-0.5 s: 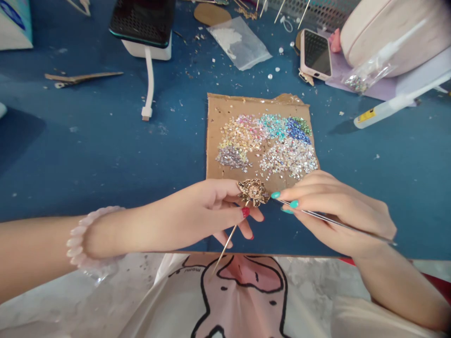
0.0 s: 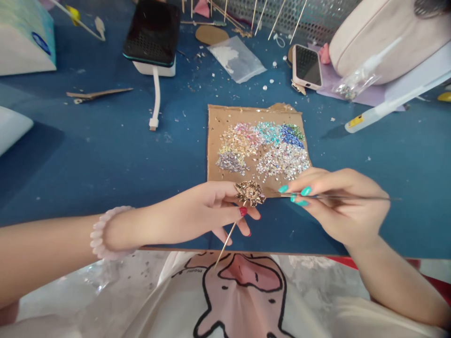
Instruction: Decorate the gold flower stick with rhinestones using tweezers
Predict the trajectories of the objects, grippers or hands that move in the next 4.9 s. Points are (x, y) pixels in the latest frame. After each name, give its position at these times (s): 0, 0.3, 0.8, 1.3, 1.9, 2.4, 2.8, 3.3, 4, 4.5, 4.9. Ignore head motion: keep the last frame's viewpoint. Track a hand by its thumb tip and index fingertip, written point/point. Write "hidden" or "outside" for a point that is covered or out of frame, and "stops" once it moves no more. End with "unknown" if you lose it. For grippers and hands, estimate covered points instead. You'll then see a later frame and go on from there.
gold flower stick: (249, 194) (247, 188) (243, 173) (239, 167) (240, 166) (241, 169) (242, 167) (242, 168) (240, 184) (263, 222) (267, 234)
metal tweezers: (330, 197) (333, 185) (308, 199) (309, 202) (318, 176) (312, 178) (309, 181) stops
left hand: (247, 209)/(261, 216) (249, 202)/(259, 210) (251, 193)/(263, 187) (247, 186)/(263, 178) (252, 186)/(259, 185) (246, 191)/(240, 190) (249, 188)/(249, 198) (245, 188)/(250, 189) (232, 193)/(262, 186) (227, 232)/(257, 218) (238, 246)/(261, 233)
right hand: (296, 198)/(305, 195) (297, 192)/(309, 186) (286, 195)/(284, 197) (284, 195)/(284, 197) (290, 178)/(295, 170) (289, 182)/(286, 178) (287, 183)/(284, 179) stops

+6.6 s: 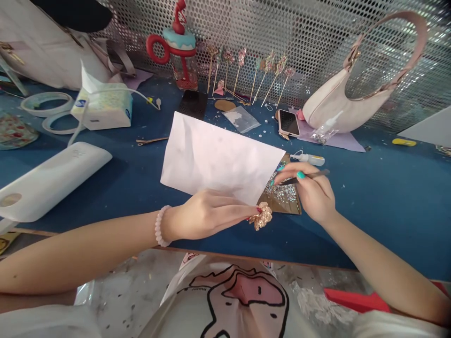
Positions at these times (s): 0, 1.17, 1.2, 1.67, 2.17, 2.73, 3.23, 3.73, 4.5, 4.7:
gold flower stick: (261, 216) (262, 222) (262, 222) (262, 224) (262, 220) (245, 178) (244, 173) (244, 177) (245, 183) (245, 185)
metal tweezers: (303, 177) hidden hidden hidden (392, 148) (313, 165) hidden hidden hidden (332, 172)
folded white paper: (218, 160) hidden hidden hidden (364, 145) stops
small glue bottle with yellow label: (311, 160) (311, 160) (311, 160) (311, 160) (311, 160) (309, 157) (320, 154) (328, 151) (330, 149) (332, 148)
left hand: (245, 218)/(259, 212) (245, 221)/(257, 219) (246, 222)/(257, 220) (244, 224)/(258, 222) (244, 223)/(259, 220) (245, 188)/(246, 184) (246, 183)/(240, 176) (245, 188)/(247, 174) (246, 193)/(252, 178) (248, 195)/(254, 180)

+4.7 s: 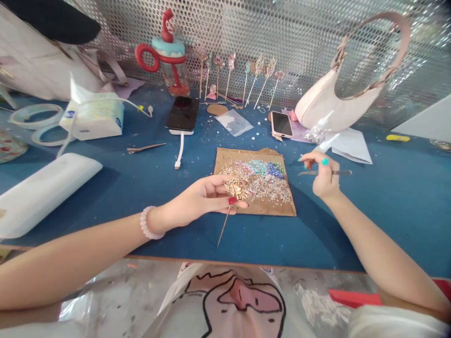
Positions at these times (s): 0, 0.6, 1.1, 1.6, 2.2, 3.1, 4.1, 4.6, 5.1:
gold flower stick: (235, 190) (236, 191) (235, 187) (236, 191) (240, 201) (242, 210) (243, 214) stops
metal tweezers: (324, 173) (321, 168) (309, 171) (306, 171) (294, 176) (289, 185) (288, 193) (279, 210) (281, 218)
left hand: (239, 201)/(245, 184) (240, 204)/(247, 200) (240, 199)/(242, 196) (241, 204)/(246, 202) (242, 212)/(250, 211) (241, 220)/(252, 220) (243, 225)/(253, 223) stops
right hand: (322, 158)/(300, 162) (301, 156)/(295, 167) (289, 165)/(290, 162) (287, 169)/(282, 168) (280, 178)/(278, 172) (274, 187)/(276, 186) (272, 197)/(277, 195) (266, 212)/(269, 211) (265, 218)/(265, 222)

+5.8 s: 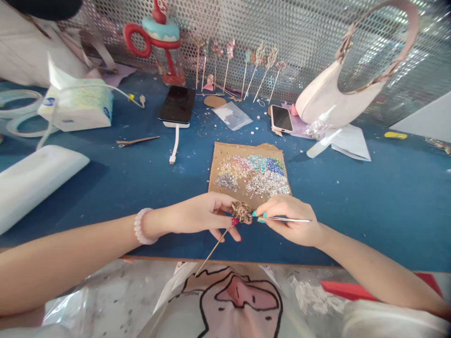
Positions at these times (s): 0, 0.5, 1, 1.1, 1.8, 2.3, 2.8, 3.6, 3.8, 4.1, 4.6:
gold flower stick: (242, 212) (242, 212) (241, 212) (242, 212) (241, 210) (241, 203) (238, 195) (236, 200) stops
metal tweezers: (280, 219) (281, 218) (280, 212) (280, 210) (284, 206) (288, 208) (288, 219) (283, 235) (282, 237) (281, 239) (280, 247)
left hand: (241, 223)/(251, 224) (242, 224)/(251, 224) (243, 225)/(251, 224) (242, 224)/(252, 223) (242, 220)/(255, 218) (242, 216)/(252, 212) (242, 209)/(248, 203) (245, 218)/(246, 201) stops
right hand: (264, 218)/(264, 222) (264, 217)/(264, 221) (263, 216)/(262, 216) (264, 215)/(263, 214) (268, 213)/(266, 210) (270, 214)/(273, 211) (271, 213)/(269, 216) (264, 226)/(258, 227) (263, 227)/(255, 227) (263, 229)/(254, 229) (261, 229)/(255, 231)

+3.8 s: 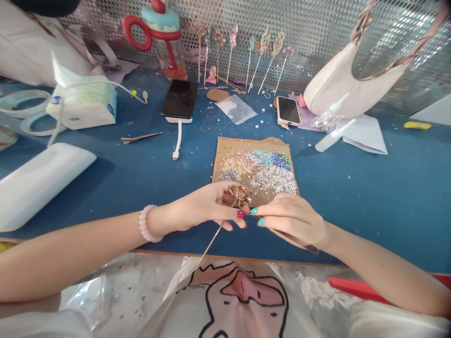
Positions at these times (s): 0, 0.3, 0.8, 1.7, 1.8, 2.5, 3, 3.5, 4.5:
metal tweezers: (288, 235) (286, 236) (285, 245) (285, 246) (285, 247) (281, 231) (282, 225) (281, 223) (284, 222)
left hand: (248, 215)/(249, 198) (248, 215)/(249, 198) (249, 215)/(249, 199) (248, 219)/(249, 200) (248, 218)/(249, 197) (249, 217)/(250, 196) (248, 218)/(250, 196) (248, 219)/(252, 197) (248, 224)/(254, 200)
right hand: (268, 224)/(259, 223) (267, 226)/(258, 226) (265, 226)/(259, 228) (265, 229)/(258, 231) (265, 229)/(259, 231) (264, 230)/(261, 227) (261, 231)/(262, 225) (261, 232)/(261, 225) (265, 226)/(264, 224)

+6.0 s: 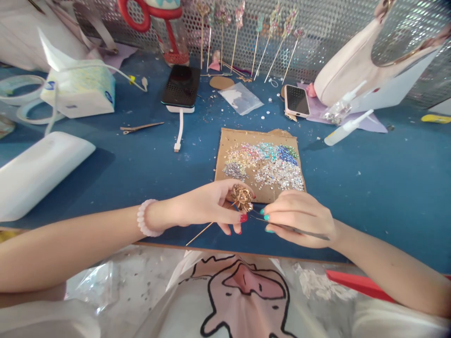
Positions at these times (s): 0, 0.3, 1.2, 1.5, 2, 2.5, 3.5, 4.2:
gold flower stick: (242, 198) (242, 200) (245, 196) (246, 198) (247, 198) (248, 196) (245, 189) (243, 182)
metal tweezers: (290, 228) (290, 228) (291, 228) (292, 223) (277, 226) (284, 227) (286, 219) (300, 207)
left hand: (253, 220)/(254, 200) (253, 220)/(256, 199) (253, 221)/(256, 198) (251, 225)/(257, 196) (252, 230)/(258, 197) (251, 229)/(258, 194) (250, 204)/(255, 189) (245, 192)/(252, 192)
right hand: (270, 226)/(268, 223) (270, 226)/(268, 222) (273, 226)/(269, 224) (275, 218)/(268, 230) (254, 229)/(257, 232) (262, 229)/(265, 231) (266, 223)/(278, 226) (277, 205)/(278, 218)

